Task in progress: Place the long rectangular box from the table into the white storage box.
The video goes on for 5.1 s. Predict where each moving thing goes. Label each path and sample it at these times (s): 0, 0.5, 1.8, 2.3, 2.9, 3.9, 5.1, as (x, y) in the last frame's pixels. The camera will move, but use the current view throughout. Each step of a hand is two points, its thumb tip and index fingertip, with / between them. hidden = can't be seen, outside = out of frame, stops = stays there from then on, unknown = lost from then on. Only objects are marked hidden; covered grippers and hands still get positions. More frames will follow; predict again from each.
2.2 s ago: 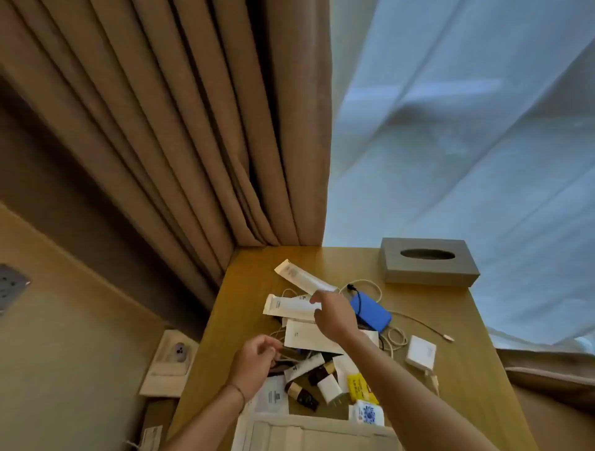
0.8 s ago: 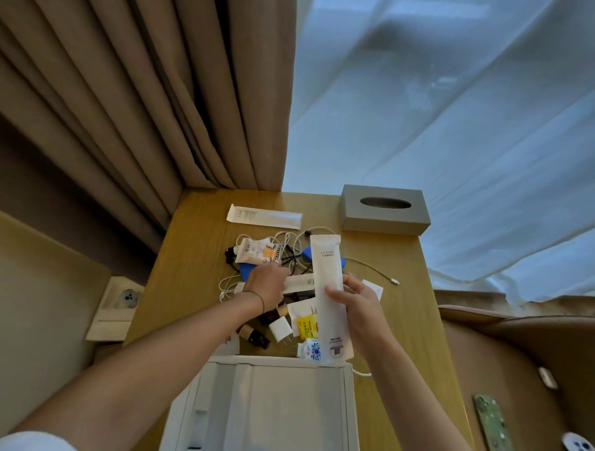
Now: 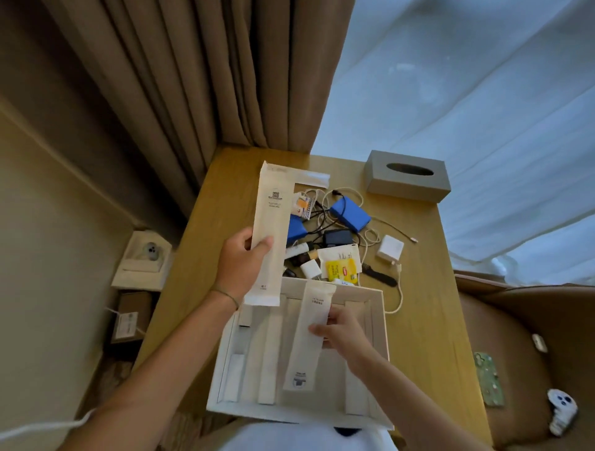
long white amenity packet: (309, 337) (295, 349) (291, 354) stops
long white amenity packet: (271, 234) (250, 291) (314, 347) stops
long white amenity packet: (301, 177) (301, 177) (301, 177) (301, 177) (292, 171) (276, 165) (341, 363)
small white sachet: (258, 272) (258, 272) (258, 272) (258, 272) (258, 272) (254, 272) (235, 284)
left hand: (271, 234)/(271, 230) (249, 287)/(252, 280) (313, 341)/(304, 344) (294, 241)/(298, 238) (253, 228)/(259, 226) (256, 281)/(251, 264) (241, 274)/(236, 263)
right hand: (310, 328)/(309, 317) (293, 336)/(295, 336) (340, 306)/(333, 309) (333, 208)/(325, 210) (296, 178)/(296, 159) (273, 164)/(276, 154) (340, 338)/(343, 303)

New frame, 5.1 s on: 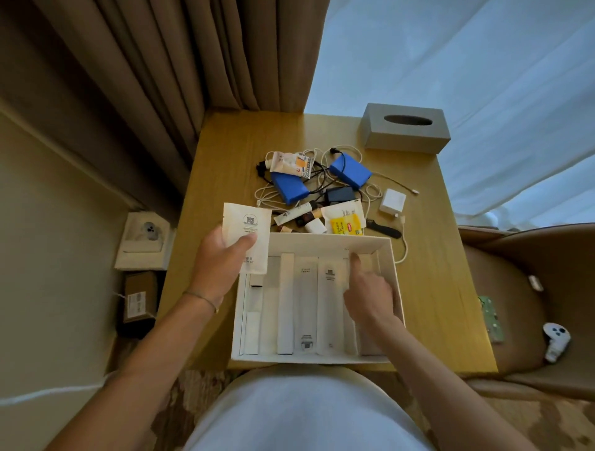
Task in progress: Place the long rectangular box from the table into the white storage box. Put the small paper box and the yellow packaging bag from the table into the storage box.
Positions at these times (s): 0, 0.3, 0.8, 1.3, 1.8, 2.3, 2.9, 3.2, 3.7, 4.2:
long white amenity packet: (353, 312) (349, 315) (346, 312) (346, 302) stops
small white sachet: (246, 238) (259, 261) (303, 302) (313, 327) (309, 331) stops
small white sachet: (342, 212) (342, 212) (342, 212) (342, 212) (342, 212) (342, 212) (344, 221) (364, 196) (399, 198) (388, 210)
yellow tea bag packet: (346, 225) (346, 225) (346, 225) (346, 225) (346, 225) (346, 225) (346, 225) (346, 225) (356, 234) (355, 187)
left hand: (251, 229)/(245, 219) (266, 252)/(260, 243) (313, 289)/(314, 276) (314, 308)/(314, 296) (353, 254)/(343, 259) (342, 214)/(342, 219) (343, 206)/(343, 211) (344, 208)/(345, 212) (352, 229)/(353, 221) (352, 196)/(357, 181)
right hand: (352, 287)/(352, 255) (341, 289)/(337, 269) (342, 283)/(336, 274) (349, 268)/(340, 264) (373, 201)/(360, 201) (350, 205)/(338, 197) (347, 218)/(346, 211) (367, 192)/(372, 187) (395, 202)/(396, 193) (387, 213)/(385, 204)

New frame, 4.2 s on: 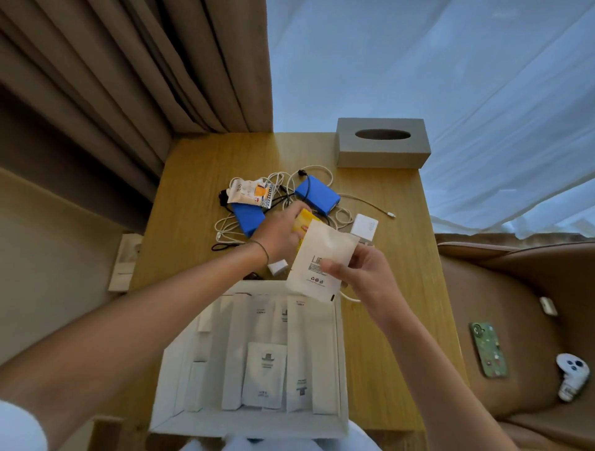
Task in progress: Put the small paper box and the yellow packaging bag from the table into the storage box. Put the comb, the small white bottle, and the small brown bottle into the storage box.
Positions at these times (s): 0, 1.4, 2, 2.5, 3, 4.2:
small white sachet: (321, 261) hidden (261, 321) stops
yellow tea bag packet: (305, 223) (267, 347) (290, 370) stops
black comb: (313, 283) (313, 283) (313, 283) (313, 283) (314, 254) (308, 236)
small white plug adapter: (278, 266) (278, 266) (278, 266) (278, 266) (278, 266) (288, 256)
left hand: (302, 233)/(308, 216) (264, 343)/(269, 326) (292, 359)/(286, 348) (264, 276)/(270, 280) (268, 252)/(271, 256) (280, 258)/(288, 245)
right hand: (322, 264)/(323, 251) (281, 308)/(282, 322) (307, 304)/(304, 317) (324, 250)/(322, 251) (323, 255)/(323, 248) (330, 221)/(332, 213)

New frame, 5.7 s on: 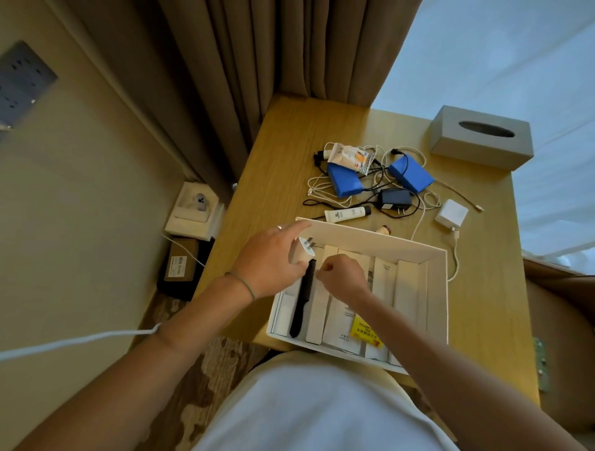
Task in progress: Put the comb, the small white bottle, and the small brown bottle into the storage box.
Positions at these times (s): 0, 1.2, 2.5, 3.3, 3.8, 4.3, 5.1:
black comb: (303, 298) (313, 280) (313, 280) (313, 280) (313, 280) (313, 280) hidden
small white plug adapter: (302, 251) hidden (300, 326) stops
small brown bottle: hidden hidden (389, 204) (343, 256) (309, 281) (306, 300) (303, 300)
small brown bottle: hidden hidden (340, 233) (332, 190) (287, 217) (301, 242) (321, 249)
left hand: (308, 259)/(312, 226) (333, 292)/(330, 285) (342, 221)/(350, 220) (342, 195)/(341, 185) (296, 213)/(295, 199) (308, 235)/(306, 216) (330, 252)/(328, 231)
right hand: (320, 273)/(323, 282) (385, 221)/(382, 226) (390, 207)/(392, 201) (347, 253)/(348, 233) (307, 279)/(310, 262) (304, 280)/(311, 263) (354, 283)/(345, 282)

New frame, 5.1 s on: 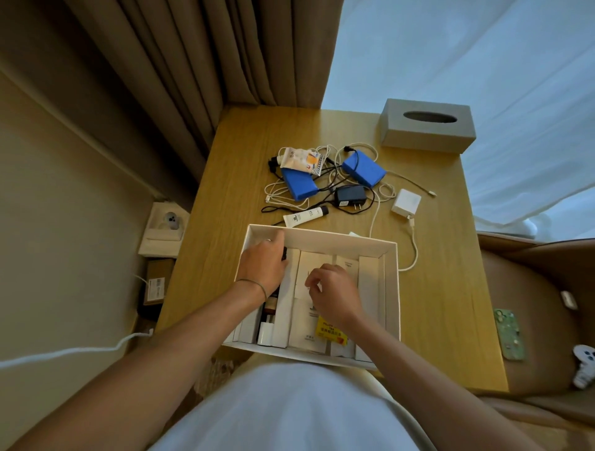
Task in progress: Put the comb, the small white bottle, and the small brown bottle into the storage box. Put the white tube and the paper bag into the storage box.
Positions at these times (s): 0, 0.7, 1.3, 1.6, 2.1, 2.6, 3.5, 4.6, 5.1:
white tube with black cap: (305, 217) (305, 217) (297, 221) (299, 226) (328, 189) (335, 199) (283, 292) (247, 310) (247, 310)
orange and white snack packet: (302, 161) (302, 161) (302, 161) (302, 161) (305, 160) (313, 168) (270, 179) (301, 302) (307, 327)
left hand: (287, 257)/(282, 236) (291, 264)/(288, 260) (290, 200)/(294, 198) (282, 193)/(288, 192) (289, 166)/(298, 153) (306, 171)/(317, 150) (274, 169)/(276, 165) (307, 302)/(304, 285) (309, 314)/(312, 298)
right hand: (314, 284)/(305, 285) (316, 255)/(307, 253) (315, 209)/(308, 206) (316, 216)/(311, 211) (323, 184)/(323, 181) (323, 189)/(326, 186) (268, 284)/(276, 290) (332, 288)/(329, 294) (338, 279)/(335, 285)

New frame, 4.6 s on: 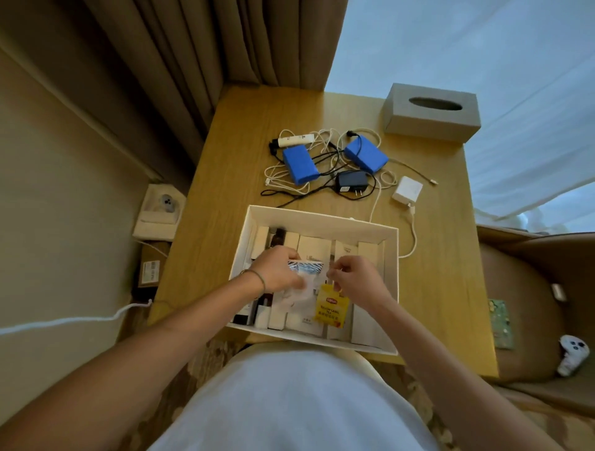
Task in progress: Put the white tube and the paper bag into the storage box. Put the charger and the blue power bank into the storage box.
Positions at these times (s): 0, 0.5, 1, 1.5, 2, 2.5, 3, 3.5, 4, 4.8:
orange and white snack packet: (299, 285) (304, 310) (297, 310) stops
white charger with blue pattern: (353, 221) (353, 221) (353, 221) (354, 226) (357, 212) (421, 198) (450, 219) (423, 209) (347, 271) (341, 324)
square white charger: (407, 191) (407, 191) (407, 191) (407, 191) (407, 191) (408, 189) (406, 197) (403, 161) (304, 211) (318, 299)
left hand: (306, 285)/(303, 268) (307, 298)/(311, 282) (334, 207)/(339, 206) (330, 180)/(334, 180) (341, 176)/(345, 177) (396, 182)/(410, 168) (415, 202)/(430, 181) (423, 159)/(425, 145) (318, 190)/(316, 204) (330, 290)/(316, 283)
right hand: (332, 272)/(328, 277) (338, 262)/(335, 268) (373, 184)/(369, 189) (353, 230)/(347, 213) (349, 215)/(350, 201) (412, 190)/(409, 192) (440, 210)/(436, 213) (412, 199)/(413, 196) (340, 271)/(343, 252) (340, 296)/(334, 280)

